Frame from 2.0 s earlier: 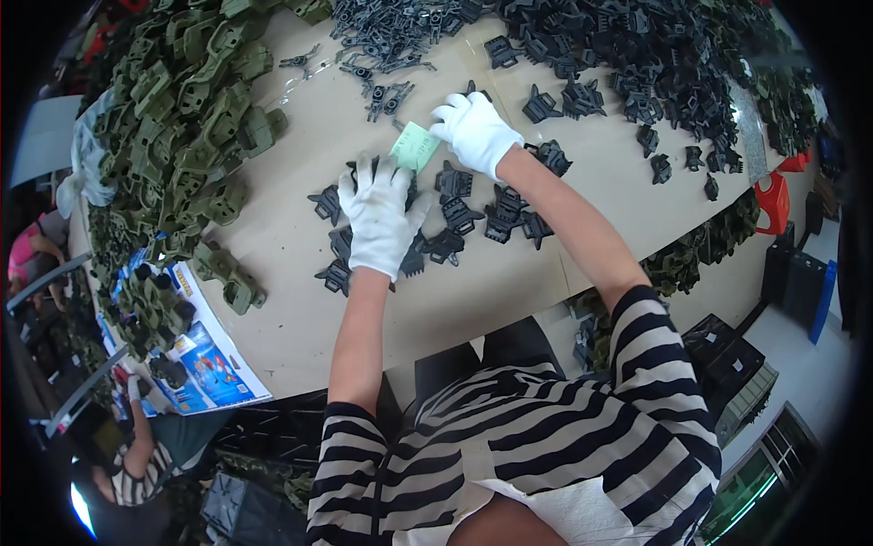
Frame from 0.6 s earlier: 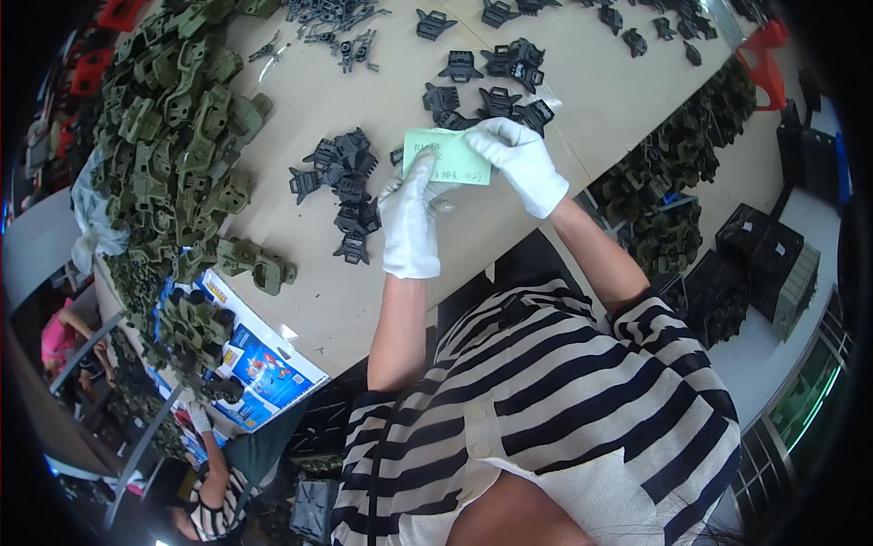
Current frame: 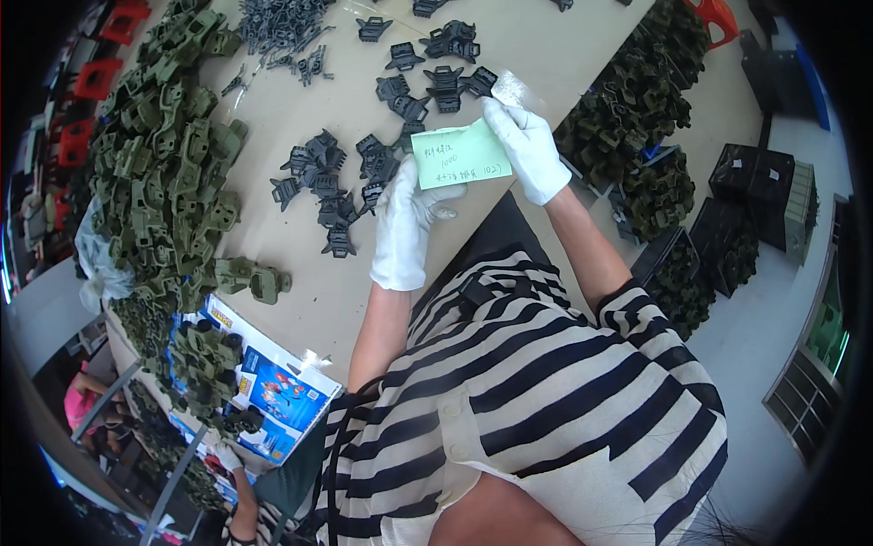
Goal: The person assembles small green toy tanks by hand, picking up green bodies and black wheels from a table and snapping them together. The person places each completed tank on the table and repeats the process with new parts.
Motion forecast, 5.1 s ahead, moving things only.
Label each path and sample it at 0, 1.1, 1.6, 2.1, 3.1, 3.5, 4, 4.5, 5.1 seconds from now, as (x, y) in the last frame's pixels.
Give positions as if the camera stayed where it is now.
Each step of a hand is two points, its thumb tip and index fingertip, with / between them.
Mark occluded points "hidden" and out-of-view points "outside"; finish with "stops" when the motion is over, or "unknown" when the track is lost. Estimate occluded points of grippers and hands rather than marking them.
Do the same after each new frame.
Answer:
light green paper note: (461, 154) (490, 111) (480, 95) (481, 85) (470, 103) (482, 103) (568, 88) (575, 107) (581, 125)
bunch of black plastic parts: (368, 150) (368, 150) (368, 150) (368, 150) (368, 150) (368, 150) (368, 150) (408, 110) (378, 124)
left hand: (405, 158)/(434, 151) (437, 82)/(461, 90) (426, 84)/(441, 86) (423, 81)/(443, 76) (410, 105)/(433, 95) (449, 106)/(457, 98) (489, 114)/(494, 133) (499, 103)/(487, 95) (449, 122)/(439, 95)
right hand: (485, 101)/(481, 131) (494, 61)/(489, 85) (519, 38)/(508, 33) (525, 66)/(509, 57) (516, 68)/(495, 62) (480, 139)/(478, 52) (559, 84)/(558, 82) (588, 121)/(587, 137) (588, 114)/(586, 110)

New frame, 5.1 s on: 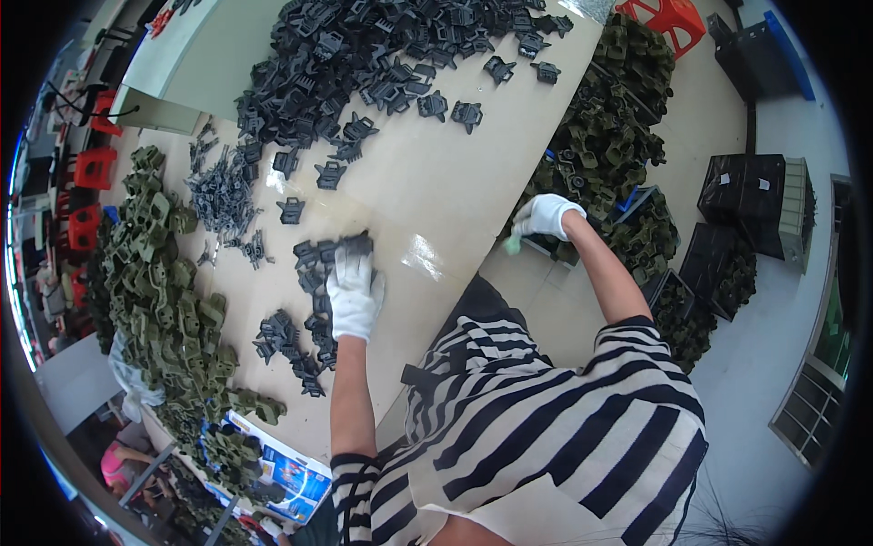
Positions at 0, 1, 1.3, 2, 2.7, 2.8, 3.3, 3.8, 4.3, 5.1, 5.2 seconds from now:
green toy body shell: (256, 405) (256, 405) (256, 405) (256, 405) (256, 405) (256, 405) (257, 385) (170, 391) (166, 380) hidden hidden
bunch of black plastic parts: (321, 293) (306, 325) (304, 325) (304, 332) (300, 355) (297, 359) (297, 361) (304, 364) (289, 397) (274, 421) (273, 424)
left hand: (380, 279)/(366, 256) (372, 321)/(352, 306) (370, 324)/(348, 312) (372, 353)/(323, 366) (357, 375)/(316, 383) (356, 379)/(313, 381) (263, 376)/(260, 381) (170, 411)/(179, 394) (315, 437)/(274, 438) (312, 450)/(282, 443) (296, 455)/(269, 455)
right hand: (517, 234)/(518, 224) (358, 82)/(372, 53) (345, 155)/(347, 137) (326, 209)/(302, 186) (332, 265)/(323, 234) (329, 289)/(320, 260) (342, 334)/(345, 302) (339, 328)/(344, 298) (286, 289)/(289, 270) (301, 379)/(301, 360) (324, 370)/(333, 350)

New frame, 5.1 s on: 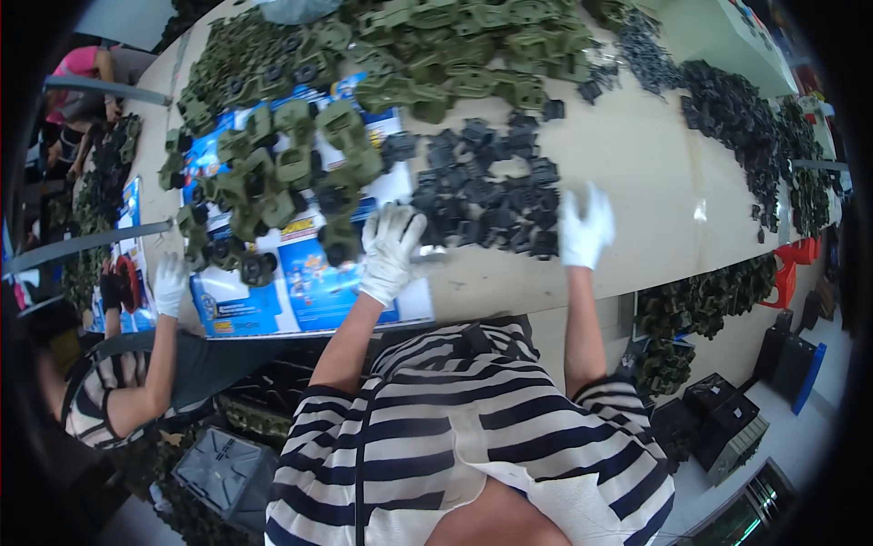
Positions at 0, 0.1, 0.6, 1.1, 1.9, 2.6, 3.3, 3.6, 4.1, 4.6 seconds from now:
green toy vehicle: (338, 225) (338, 225) (303, 217) (328, 288) (324, 300) (320, 334) (330, 342) (345, 335) (348, 343) (560, 238)
black plastic bumper part: hidden hidden hidden hidden (421, 215) (378, 236) (374, 249) (369, 249) (370, 266) hidden
bunch of black plastic parts: (484, 188) (479, 190) (417, 195) (381, 216) stops
left hand: (433, 263)/(420, 218) (408, 249)/(386, 210) (323, 217)/(298, 196) (350, 284)/(307, 258) (351, 284)/(334, 246) (362, 307)/(364, 263) (373, 310)/(371, 265) (368, 323)/(341, 240) (360, 282)/(364, 260) (263, 166)/(217, 177)
right hand: (566, 195)/(590, 187) (581, 214)/(603, 212) (473, 206)/(490, 188) (405, 247)/(418, 217) (411, 211)/(417, 199) (383, 241)/(374, 226) (386, 248)/(370, 239) (383, 238)/(362, 245) (377, 283)/(376, 257) (609, 234)/(608, 229)

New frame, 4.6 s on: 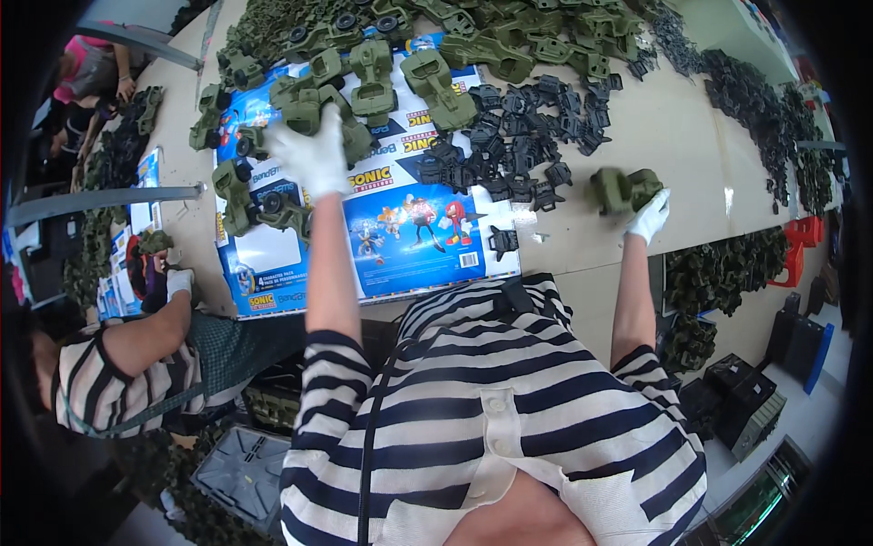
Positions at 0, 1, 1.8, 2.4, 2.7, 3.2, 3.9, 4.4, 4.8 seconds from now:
green toy vehicle: (625, 190) (659, 121) stops
green toy vehicle: (344, 126) (392, 238) (451, 262) (465, 250) (460, 253) (488, 237) (640, 179) stops
green toy vehicle: hidden (338, 131) (338, 131) (338, 131) (338, 131) (338, 131) (355, 151) (382, 225) (409, 234)
black plastic bumper part: (503, 242) (502, 230) (473, 190) (465, 185) (461, 190) hidden hidden hidden hidden
black plastic bumper part: hidden hidden hidden hidden hidden hidden hidden (568, 160) (486, 159)
left hand: (336, 110)/(273, 123) (395, 231)/(334, 226) (473, 255)/(437, 199) (488, 242)/(450, 176) (465, 232)/(452, 173) (474, 180)/(464, 162) (359, 182)/(352, 174) (372, 214)/(319, 225) (422, 223)/(384, 180)
right hand: (661, 187)/(656, 186) (520, 247)/(502, 230) (493, 191)/(467, 178) (486, 168)/(457, 177) (472, 204)/(468, 173) (518, 174)/(517, 163) (545, 166)/(567, 163) (565, 171)/(581, 149) (498, 167)/(487, 146)

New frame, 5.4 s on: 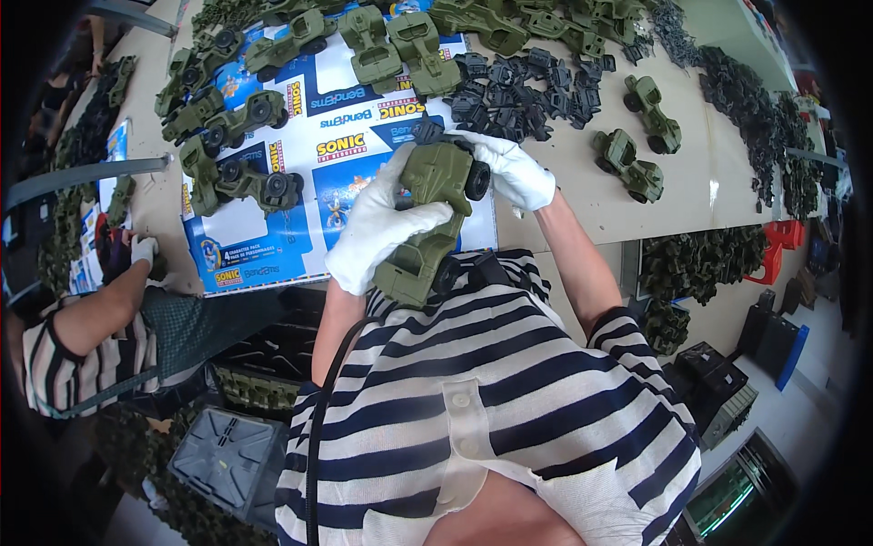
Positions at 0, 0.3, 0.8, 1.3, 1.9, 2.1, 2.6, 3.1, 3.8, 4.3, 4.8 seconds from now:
green toy vehicle: (427, 221) (430, 222) (440, 214) (442, 226) (573, 205) (600, 205) (633, 125) stops
green toy vehicle: (423, 55) (423, 55) (423, 55) (423, 55) (423, 55) (423, 55) (423, 55) (423, 55) (366, 147) (373, 203) (409, 224)
black plastic bumper part: (457, 141) (460, 140) (455, 137) (441, 156) hidden hidden hidden hidden hidden hidden hidden
black plastic bumper part: hidden hidden hidden (542, 183) (542, 183) (542, 183) (542, 183) (534, 180) (559, 171) (561, 184) (525, 160)
left hand: (447, 212)/(416, 150) (451, 210)/(419, 149) (460, 206)/(418, 144) (449, 193)/(427, 148) (496, 164)/(473, 129) (464, 168)/(462, 165) (482, 197)/(480, 193) (429, 110)/(397, 104) (361, 201)/(345, 157) (330, 191)/(301, 182) (419, 207)/(378, 160)
right hand: (477, 146)/(447, 136) (480, 144)/(449, 133) (478, 130)/(446, 134) (441, 180)/(443, 147) (553, 209)/(569, 159) (593, 214)/(601, 168) (628, 124)/(640, 118) (523, 196)/(534, 169) (552, 174)/(561, 164) (555, 204)/(574, 182) (529, 171)/(523, 142)

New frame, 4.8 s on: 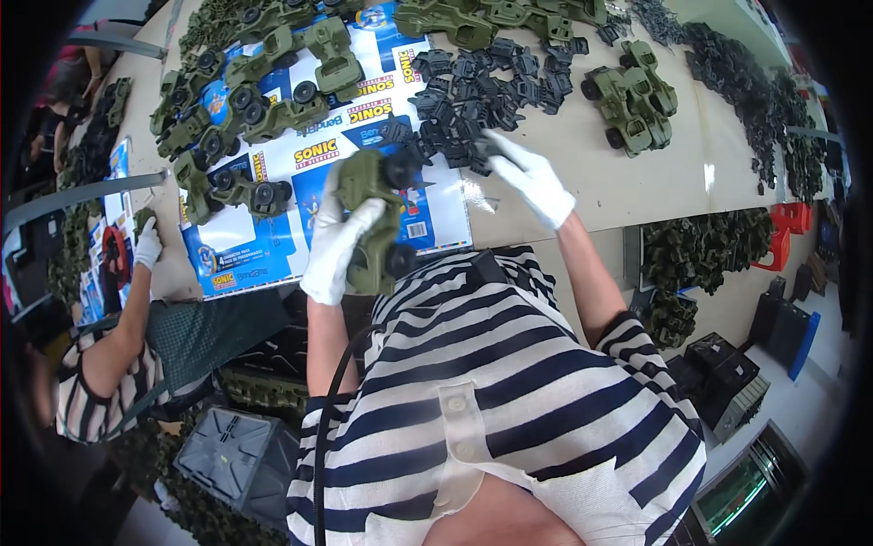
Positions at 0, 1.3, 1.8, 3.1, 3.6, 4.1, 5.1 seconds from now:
green toy vehicle: (371, 221) (459, 222) (454, 223) (580, 138) stops
green toy vehicle: (333, 56) (333, 56) (333, 56) (333, 56) (376, 199) (444, 223) (477, 219)
black plastic bumper part: (483, 150) (455, 148) (445, 152) hidden hidden hidden hidden
black plastic bumper part: hidden hidden hidden (477, 164) (512, 160) (465, 151) (477, 148)
left hand: (379, 204)/(344, 163) (479, 209)/(426, 159) (441, 200)/(438, 137) (346, 46)/(299, 38) (392, 188)/(364, 157) (462, 212)/(439, 165) (475, 194)/(441, 154)
right hand: (493, 162)/(488, 134) (470, 138)/(443, 145) (447, 183)/(450, 141) (471, 178)/(490, 153) (517, 171)/(531, 162) (484, 153)/(463, 142) (492, 140)/(465, 146)

